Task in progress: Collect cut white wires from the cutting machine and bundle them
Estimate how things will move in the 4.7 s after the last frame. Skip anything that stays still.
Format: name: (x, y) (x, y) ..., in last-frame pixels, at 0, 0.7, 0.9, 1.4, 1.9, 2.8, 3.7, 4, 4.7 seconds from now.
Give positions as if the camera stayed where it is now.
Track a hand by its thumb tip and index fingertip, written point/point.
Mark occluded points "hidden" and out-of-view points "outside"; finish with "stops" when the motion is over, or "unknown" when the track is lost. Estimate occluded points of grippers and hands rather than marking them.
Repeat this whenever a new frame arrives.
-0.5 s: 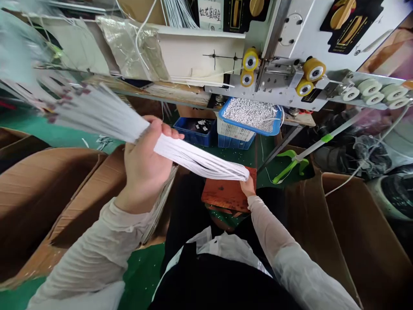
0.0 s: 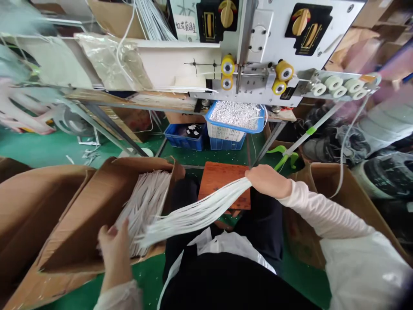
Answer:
bundle of cut white wires: (203, 211) (207, 194) (199, 191) (219, 117) (228, 116) (161, 155) (156, 234) (198, 230) (210, 215)
right hand: (252, 177)/(251, 182) (242, 151)/(236, 134) (229, 151)/(232, 128) (189, 174)/(191, 174) (223, 170)/(223, 173) (232, 171)/(232, 166) (244, 188)/(243, 192) (246, 189)/(248, 196) (234, 179)/(225, 158)

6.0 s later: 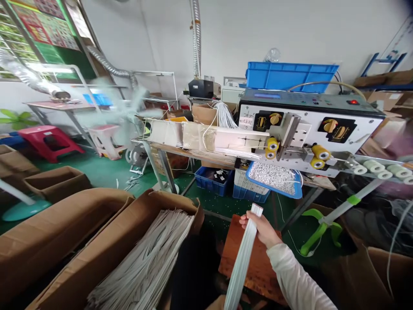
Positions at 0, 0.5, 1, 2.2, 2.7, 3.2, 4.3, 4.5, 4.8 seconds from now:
bundle of cut white wires: (240, 271) (236, 261) (234, 264) (234, 308) (229, 307) (234, 297) outside outside outside
single white tie wire: (205, 134) (205, 134) (205, 147) hidden (232, 280) (236, 276) (243, 276) (239, 269) (247, 270)
left hand: outside (242, 291)/(235, 294) (244, 291)/(232, 292) (251, 297)/(244, 300) (238, 271)/(242, 293) (237, 263)/(243, 291) (239, 296)/(233, 295) (238, 273)/(237, 279) (239, 280)/(247, 263)
right hand: (245, 209)/(245, 215) (232, 199)/(225, 187) (204, 166)/(198, 169) (223, 261)/(229, 274) (251, 277)/(250, 280) unknown

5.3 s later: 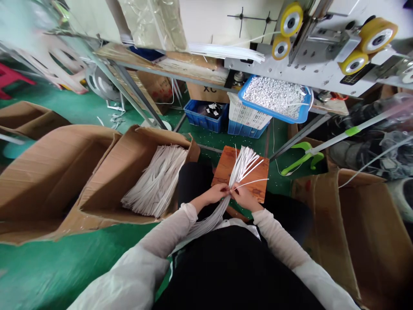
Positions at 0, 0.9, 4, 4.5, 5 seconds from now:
bundle of cut white wires: (222, 207) (222, 206) (196, 174) (155, 172) (160, 182)
single white tie wire: (234, 188) (241, 194) hidden hidden hidden
left hand: (228, 192)/(228, 195) (213, 190)/(215, 191) (164, 224)/(165, 220) (120, 219)/(126, 215) (138, 206)/(135, 200)
right hand: (230, 191)/(233, 194) (237, 191)/(238, 196) (204, 133)/(208, 136) (162, 124)/(167, 124) (174, 142)/(180, 138)

